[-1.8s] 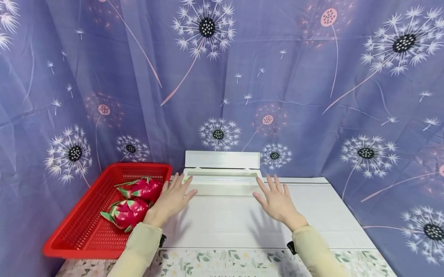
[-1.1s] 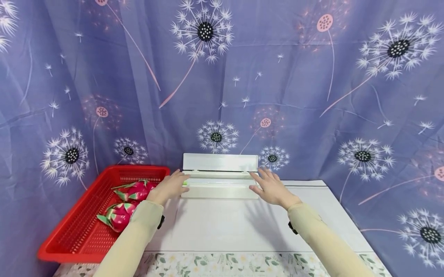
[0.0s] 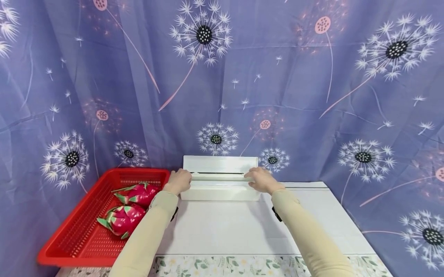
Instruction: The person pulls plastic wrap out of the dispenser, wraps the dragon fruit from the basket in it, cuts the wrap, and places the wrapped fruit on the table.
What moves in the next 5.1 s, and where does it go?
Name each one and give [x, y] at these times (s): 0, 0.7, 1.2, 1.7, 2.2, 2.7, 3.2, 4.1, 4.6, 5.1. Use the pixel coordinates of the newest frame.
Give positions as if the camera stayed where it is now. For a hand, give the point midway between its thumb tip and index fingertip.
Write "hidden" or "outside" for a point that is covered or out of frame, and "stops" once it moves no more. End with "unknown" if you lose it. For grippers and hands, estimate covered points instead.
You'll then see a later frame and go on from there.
clear plastic wrap sheet: hidden [217, 177] [217, 177] [218, 176] [218, 176] [219, 175] [219, 172] [221, 172] stops
left hand: [190, 185] [189, 183] [190, 182] [190, 179] [189, 180] [188, 177] [190, 171] [192, 166] [190, 162] [188, 158]
right hand: [250, 181] [250, 185] [253, 184] [250, 181] [250, 182] [253, 176] [252, 173] [256, 171] [256, 166] [257, 161]

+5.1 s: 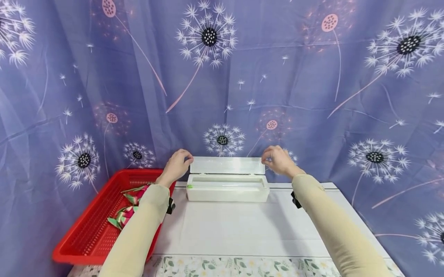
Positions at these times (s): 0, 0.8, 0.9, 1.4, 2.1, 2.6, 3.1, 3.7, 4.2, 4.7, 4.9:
clear plastic wrap sheet: [228, 169] [228, 167] [227, 166] [227, 164] [227, 162] [227, 158] [227, 154] [228, 149] [228, 146] [228, 142] [229, 141]
left hand: [195, 159] [195, 155] [194, 154] [193, 149] [191, 144] [190, 138] [189, 131] [190, 120] [189, 115] [189, 108] [190, 104]
right hand: [264, 162] [265, 155] [264, 154] [267, 149] [269, 146] [270, 141] [272, 135] [275, 124] [276, 118] [276, 112] [277, 109]

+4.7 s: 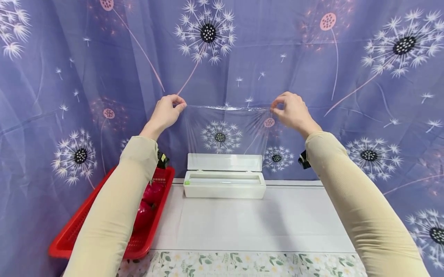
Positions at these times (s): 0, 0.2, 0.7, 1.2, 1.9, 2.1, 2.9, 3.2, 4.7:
clear plastic wrap sheet: [226, 139] [227, 138] [227, 135] [227, 132] [227, 129] stops
left hand: [187, 105] [188, 101] [187, 94] [185, 88] [183, 84] [183, 84] [180, 78] [180, 76] [180, 82]
right hand: [274, 110] [275, 107] [276, 101] [276, 95] [278, 91] [279, 90] [279, 84] [280, 82] [283, 90]

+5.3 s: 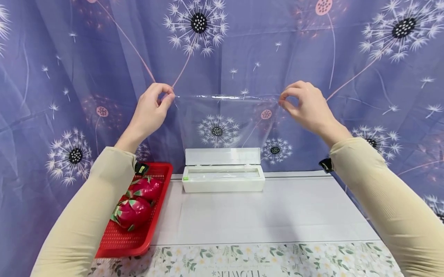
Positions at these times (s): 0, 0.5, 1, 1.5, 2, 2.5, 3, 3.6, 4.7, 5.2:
clear plastic wrap sheet: [224, 129] [224, 151] [225, 176] [225, 204] [226, 220] [226, 227] stops
left hand: [175, 96] [171, 134] [171, 181] [182, 227] [194, 257] [193, 274] [184, 275] outside outside outside
right hand: [283, 102] [286, 135] [290, 180] [282, 232] [277, 261] [274, 269] [273, 275] [269, 276] [274, 273] [272, 271]

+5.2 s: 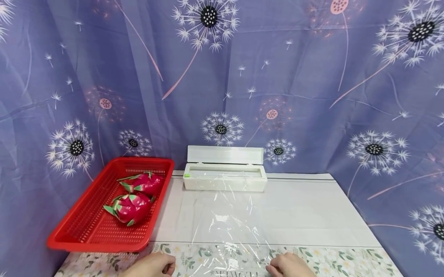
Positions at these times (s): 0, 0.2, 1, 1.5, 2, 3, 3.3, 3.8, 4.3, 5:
left hand: outside outside [179, 269] [173, 231] [140, 200] [140, 202] [136, 205] [134, 206] [139, 204] [142, 203]
right hand: [272, 274] [271, 276] [263, 217] [259, 198] [255, 207] stops

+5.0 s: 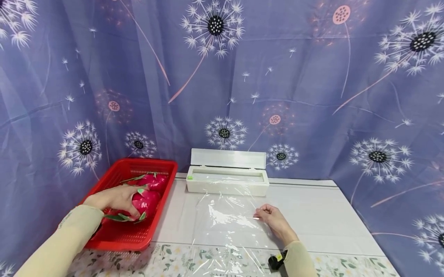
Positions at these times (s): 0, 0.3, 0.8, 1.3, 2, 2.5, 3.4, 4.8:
pink dragon fruit with green tips: [142, 204] [147, 190] [201, 194] [236, 216] [237, 222] [238, 224] [238, 233] [236, 234]
left hand: [146, 203] [153, 189] [205, 199] [241, 221] [243, 225] [244, 224] [234, 223] outside
right hand: [259, 212] [259, 212] [259, 212] [260, 213] [259, 212] [260, 213] [260, 211] outside

